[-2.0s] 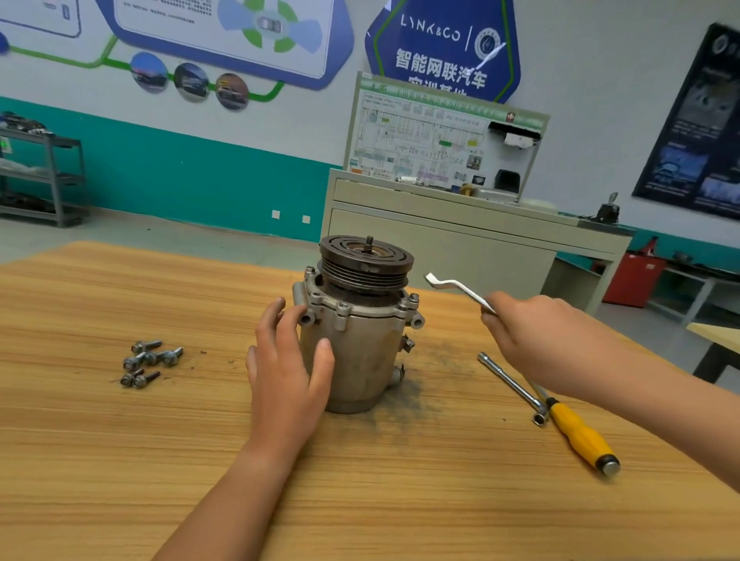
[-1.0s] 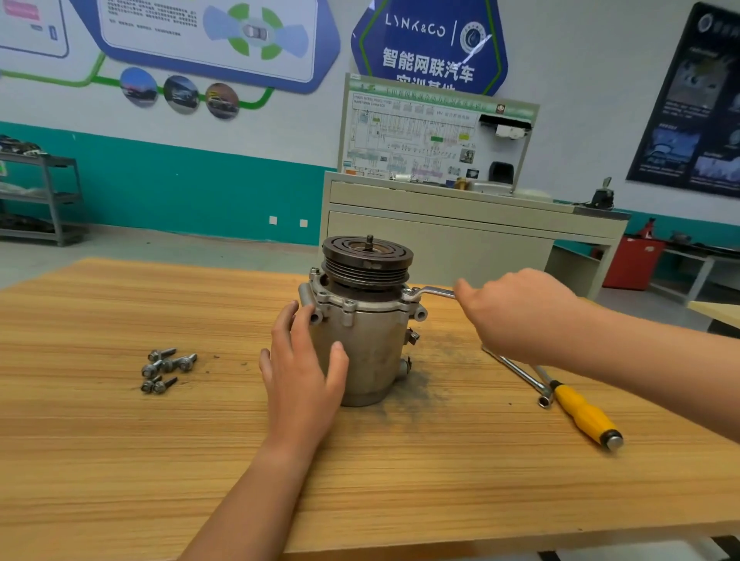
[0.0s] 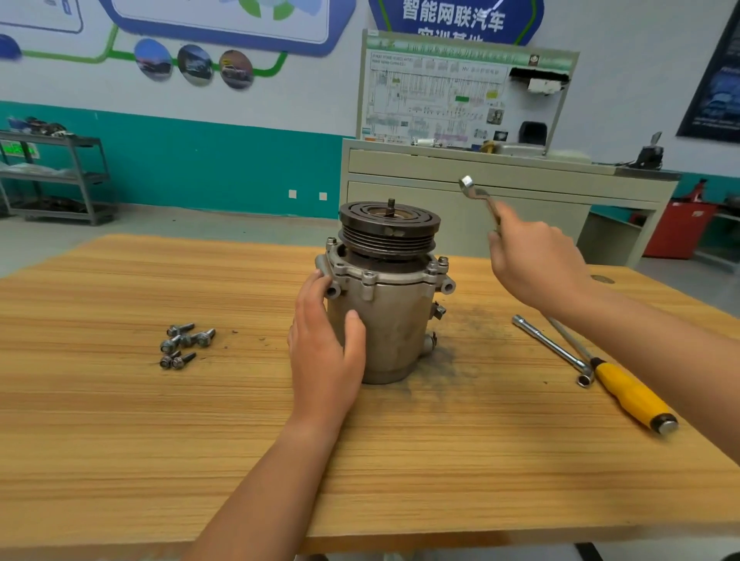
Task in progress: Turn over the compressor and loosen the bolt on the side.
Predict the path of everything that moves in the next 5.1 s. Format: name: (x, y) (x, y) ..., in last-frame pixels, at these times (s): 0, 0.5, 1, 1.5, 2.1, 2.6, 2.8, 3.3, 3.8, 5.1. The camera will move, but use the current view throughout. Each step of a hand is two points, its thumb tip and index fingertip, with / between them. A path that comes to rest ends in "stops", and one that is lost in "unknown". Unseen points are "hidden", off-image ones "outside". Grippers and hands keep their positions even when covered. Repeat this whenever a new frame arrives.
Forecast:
silver offset ring wrench: (509, 229) (522, 287) (527, 264) (468, 227) (522, 274) (529, 275) (530, 271) (511, 241) (501, 241) (536, 267)
right hand: (494, 226)/(489, 206) (510, 280)/(494, 277) (491, 269)/(503, 260) (474, 232)/(457, 225) (497, 261)/(496, 268) (503, 273)/(496, 268) (490, 275)/(495, 268) (500, 234)/(467, 222) (486, 228)/(484, 217) (512, 263)/(466, 241)

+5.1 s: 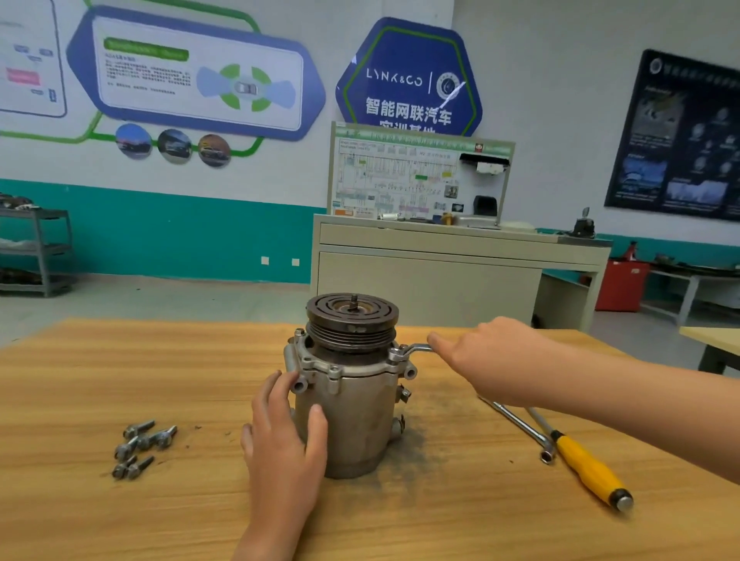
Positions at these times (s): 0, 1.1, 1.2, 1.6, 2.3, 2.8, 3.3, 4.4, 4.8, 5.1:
silver offset ring wrench: (486, 353) (478, 377) (476, 376) (479, 355) (414, 329) (475, 373) (473, 360) (450, 305) (474, 368) (482, 362)
right hand: (465, 349)/(424, 328) (462, 361)/(431, 340) (459, 359)/(427, 340) (441, 355)/(427, 337) (436, 346)/(419, 334) (454, 361)/(438, 346) (443, 360)/(429, 344) (433, 304)/(425, 289) (453, 361)/(430, 346) (463, 360)/(439, 343)

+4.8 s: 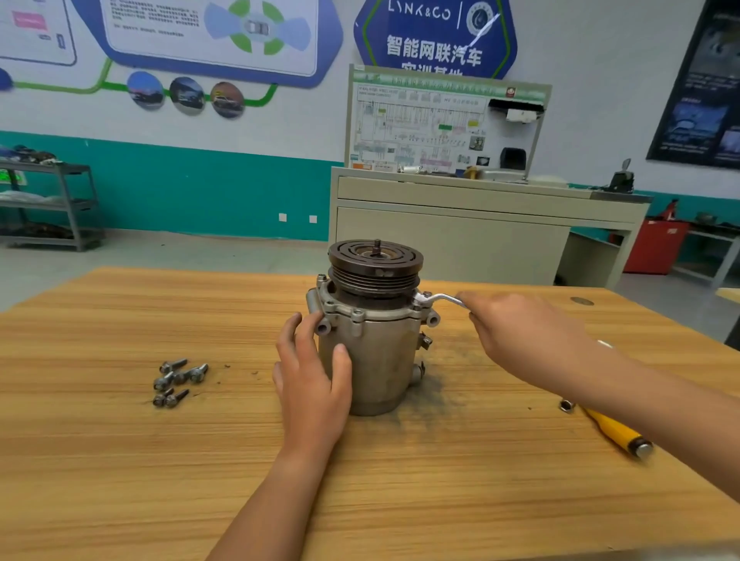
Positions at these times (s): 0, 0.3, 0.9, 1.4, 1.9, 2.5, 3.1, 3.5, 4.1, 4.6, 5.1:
silver offset ring wrench: (499, 316) (508, 309) (455, 276) (490, 299) (493, 315) (457, 269) (505, 324) (502, 316) (435, 273) (505, 323) (497, 320)
right hand: (478, 309)/(454, 294) (488, 307)/(463, 290) (477, 283)/(455, 270) (475, 293)/(469, 279) (476, 312)/(456, 297) (457, 272)/(438, 269) (475, 307)/(467, 309) (472, 309)/(453, 303) (446, 277)/(423, 255) (482, 307)/(476, 309) (479, 320)/(453, 307)

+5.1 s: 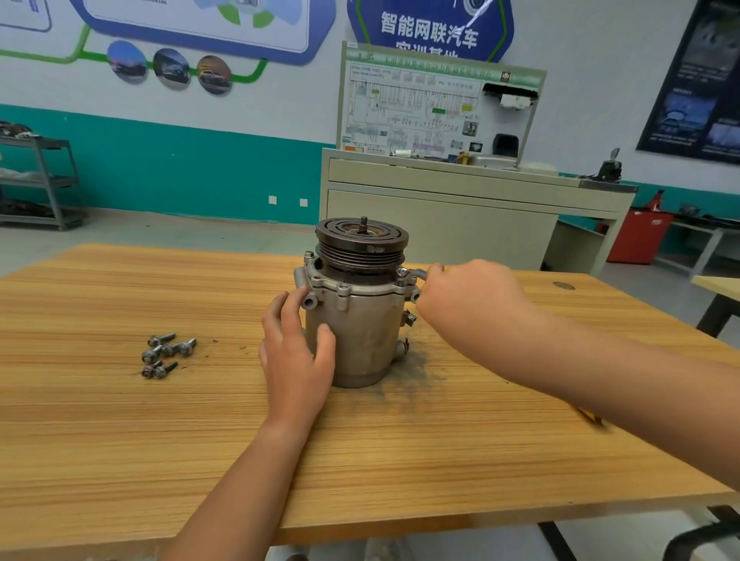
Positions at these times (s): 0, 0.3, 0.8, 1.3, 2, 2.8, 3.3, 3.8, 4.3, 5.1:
silver offset ring wrench: (476, 295) (487, 280) (488, 279) (434, 253) (440, 319) (441, 310) (471, 346) (479, 316) (486, 272) (484, 309)
metal compressor with pulley: (357, 304) (357, 304) (356, 303) (357, 303) (357, 306) (363, 306) (377, 306) stops
left hand: (322, 323)/(305, 285) (321, 325)/(304, 285) (324, 324)/(307, 284) (332, 322)/(312, 282) (400, 279)/(415, 270) (410, 285)/(401, 278) (416, 283)/(400, 281) (331, 291)/(306, 257) (335, 315)/(310, 273) (333, 318)/(312, 276)
right hand: (459, 294)/(436, 284) (455, 276)/(442, 277) (463, 278)/(434, 270) (443, 255)/(423, 249) (410, 277)/(415, 292) (414, 285)/(413, 289) (442, 307)/(431, 310) (433, 283)/(436, 296) (453, 273)/(448, 272) (478, 305)/(448, 285)

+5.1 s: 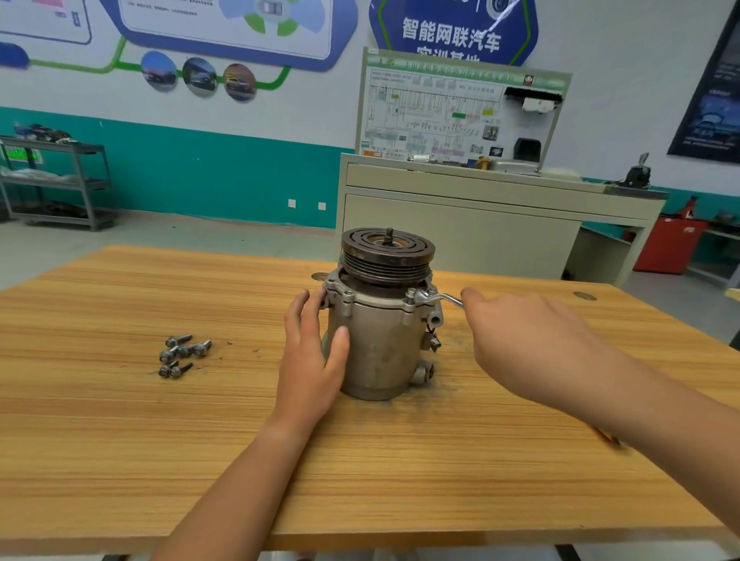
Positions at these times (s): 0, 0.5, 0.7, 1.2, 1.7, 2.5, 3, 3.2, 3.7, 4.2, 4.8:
silver offset ring wrench: (495, 322) (492, 308) (498, 312) (501, 294) (455, 262) (498, 321) (503, 306) (503, 272) (493, 259) (492, 321) (502, 293)
right hand: (489, 317)/(459, 296) (474, 306)/(452, 302) (470, 306)/(446, 285) (445, 303)/(459, 298) (464, 270)/(442, 267) (489, 306)/(457, 287) (465, 308)/(432, 264) (484, 278)/(455, 268) (478, 259)/(470, 235) (491, 319)/(455, 292) (480, 295)/(449, 283)

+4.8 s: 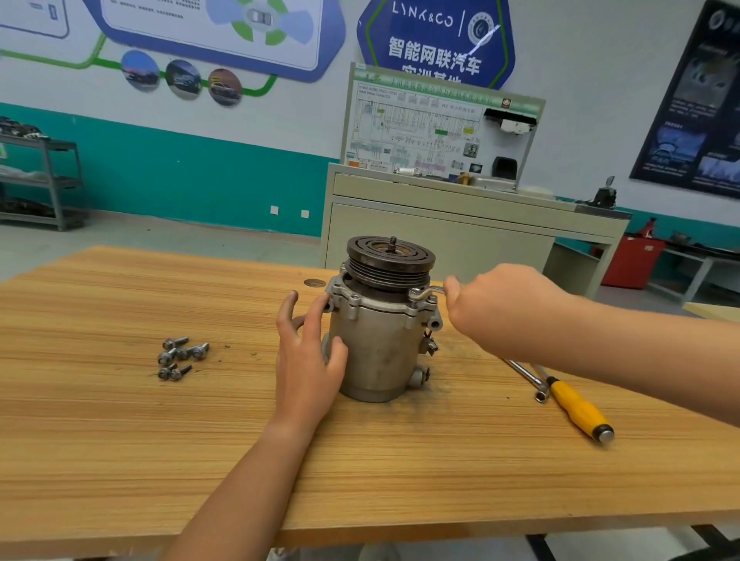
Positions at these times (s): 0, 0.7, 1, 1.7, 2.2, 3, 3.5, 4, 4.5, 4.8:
silver offset ring wrench: (499, 298) (501, 293) (500, 289) (494, 274) (494, 314) (497, 280) (443, 276) (489, 350) (477, 352) (470, 353)
left hand: (335, 336)/(325, 292) (334, 336)/(318, 293) (335, 336)/(318, 294) (334, 333)/(316, 293) (328, 335)/(308, 299) (324, 338)/(305, 304) (313, 332)/(289, 301) (424, 308)/(428, 296) (412, 298)/(416, 294) (427, 293)/(408, 289)
right hand: (481, 300)/(449, 289) (479, 298)/(456, 292) (475, 295)/(447, 277) (479, 268)/(472, 254) (483, 312)/(457, 304) (480, 284)/(437, 262) (469, 285)/(449, 274) (486, 323)/(477, 315) (467, 335)/(459, 325) (461, 346)/(450, 338)

